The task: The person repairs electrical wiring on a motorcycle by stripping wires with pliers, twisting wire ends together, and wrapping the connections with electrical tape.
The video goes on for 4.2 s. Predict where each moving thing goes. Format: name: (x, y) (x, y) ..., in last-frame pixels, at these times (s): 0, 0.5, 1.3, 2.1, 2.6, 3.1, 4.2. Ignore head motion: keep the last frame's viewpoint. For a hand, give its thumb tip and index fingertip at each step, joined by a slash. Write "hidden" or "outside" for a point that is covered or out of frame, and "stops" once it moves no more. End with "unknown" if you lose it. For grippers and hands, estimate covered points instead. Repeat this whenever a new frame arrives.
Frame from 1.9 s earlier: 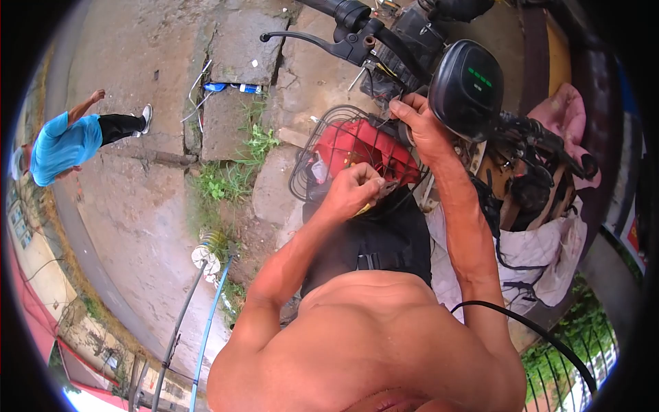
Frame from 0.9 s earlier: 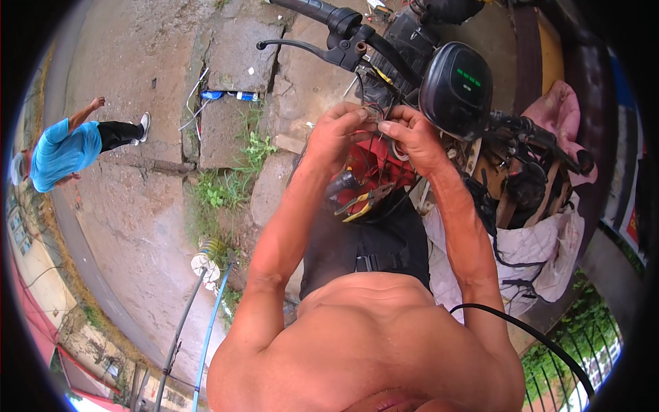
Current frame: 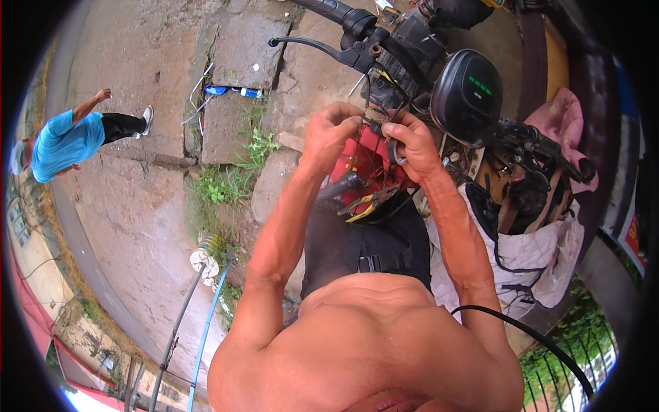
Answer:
black electrical tape roll: (396, 151) (398, 151) (407, 151) (407, 150) (415, 149) (414, 149) (404, 149)
thin black spliced wires: (373, 123) (374, 119) (383, 117) (389, 120) (396, 118) (406, 118) (389, 114)
left hand: (359, 118)/(360, 116) (359, 114)/(360, 113) (373, 120)/(376, 119) (377, 134)/(377, 120) (386, 123)/(387, 123) (396, 124)/(399, 127) (382, 120)/(387, 119)
right hand: (388, 122)/(386, 114) (388, 120)/(383, 122) (390, 122)/(388, 122) (390, 124)/(384, 121) (398, 126)/(396, 120) (411, 122)/(408, 125) (393, 122)/(393, 123)

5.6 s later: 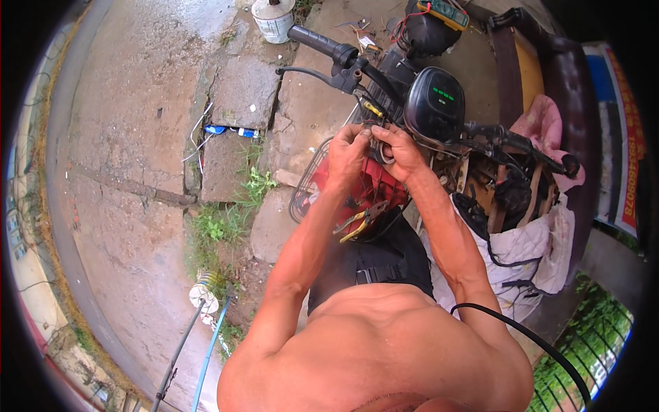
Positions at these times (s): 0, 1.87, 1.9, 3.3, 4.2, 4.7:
black electrical tape roll: (385, 152) (393, 184) (393, 184) (377, 214) (376, 221) hidden
thin black spliced wires: (371, 127) (384, 138) stops
left hand: (367, 129)/(368, 134) (370, 177)/(371, 175) (372, 180)/(373, 180) (372, 210)/(372, 202) (367, 218)/(363, 217) (395, 224)/(386, 186)
right hand: (376, 128)/(373, 128) (400, 151)/(388, 159) (402, 151)/(389, 158) (382, 219)/(385, 213) (382, 229)/(380, 226) (393, 223)/(391, 214)

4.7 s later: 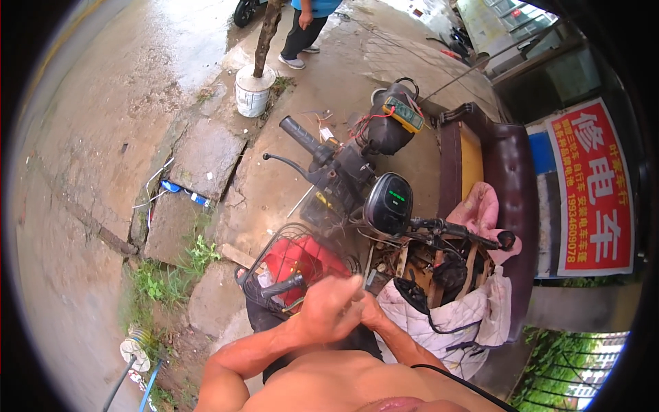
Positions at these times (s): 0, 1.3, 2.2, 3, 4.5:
black electrical tape roll: hidden (334, 289) (334, 285) (344, 260) (349, 271)
left hand: (354, 299)/(355, 269) (384, 247)/(374, 204) (327, 286)/(329, 277) (334, 275)/(336, 259) (336, 282)/(336, 274)
right hand: (342, 303)/(339, 295) (335, 295)/(330, 290) (337, 293)/(332, 281) (349, 264)/(347, 254) (351, 261)/(347, 256)

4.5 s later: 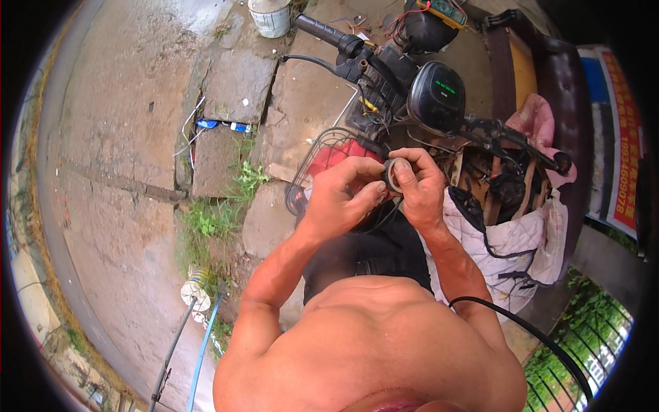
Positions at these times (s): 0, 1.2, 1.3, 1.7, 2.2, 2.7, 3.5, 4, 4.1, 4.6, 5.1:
black electrical tape roll: (396, 175) (391, 183) (394, 185) (400, 175) (437, 159) (400, 150) (385, 175) (372, 182) (370, 180) (366, 171) (357, 155)
left hand: (381, 189)/(380, 179) (372, 182)/(370, 180) (374, 183)/(372, 181) (378, 192)/(380, 189) (409, 142)/(407, 134) (390, 161)/(394, 150) (378, 190)/(380, 178) (373, 185)/(375, 174) (371, 185)/(371, 175) (361, 171)/(364, 170) (358, 152)/(358, 150)
right hand: (398, 163)/(393, 158) (393, 167)/(386, 168) (394, 170)/(387, 172) (404, 161)/(397, 161) (441, 158)/(445, 144) (398, 183)/(407, 164) (398, 169)/(400, 166) (378, 175)/(376, 177) (378, 171)/(375, 176) (377, 160)/(374, 169) (394, 143)/(395, 137)

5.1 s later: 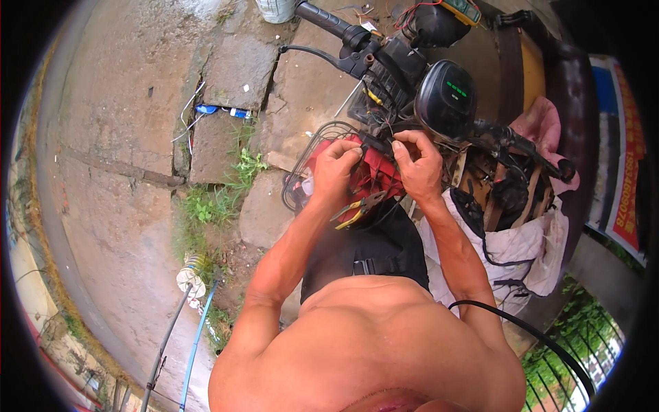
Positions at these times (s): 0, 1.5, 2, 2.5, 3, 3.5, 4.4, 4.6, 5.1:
thin black spliced wires: (389, 128) (373, 118) stops
left hand: (358, 151)/(359, 149) (369, 125)/(369, 122) (368, 122)/(368, 118) (367, 124)/(367, 122) (367, 123)/(369, 126) (369, 124)/(373, 127) (371, 118)/(370, 127) (371, 117)/(371, 125) (365, 119)/(363, 126)
right hand: (397, 144)/(398, 138) (380, 126)/(380, 112) (382, 120)/(377, 111) (380, 126)/(380, 120) (383, 136)/(380, 126) (375, 124)/(375, 129) (376, 126)/(374, 132) (376, 127)/(377, 131) (375, 124)/(372, 127)

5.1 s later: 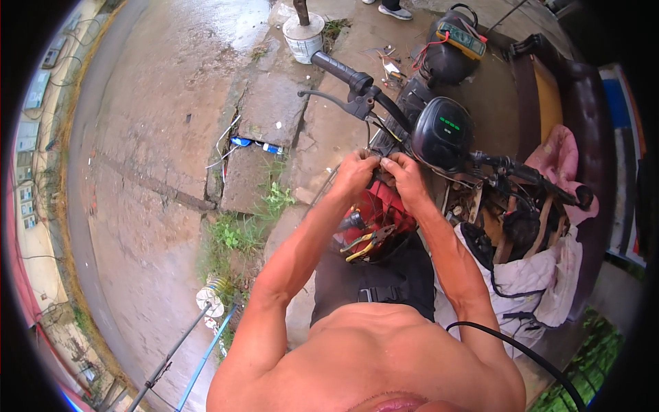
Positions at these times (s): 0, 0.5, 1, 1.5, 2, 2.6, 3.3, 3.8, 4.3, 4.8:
left hand: (376, 157)/(375, 163) (376, 158)/(377, 165) (375, 157)/(373, 159) (370, 159)/(373, 163) (363, 154)/(367, 160) (361, 150)/(368, 157) (375, 168)/(370, 158) (367, 163)/(365, 157) (364, 160)/(363, 155) (360, 160)/(361, 157)
right hand: (384, 161)/(382, 164) (382, 161)/(381, 163) (377, 150)/(373, 156) (382, 158)/(378, 153) (379, 159)/(377, 159) (374, 159)/(377, 153) (377, 156)/(373, 161) stops

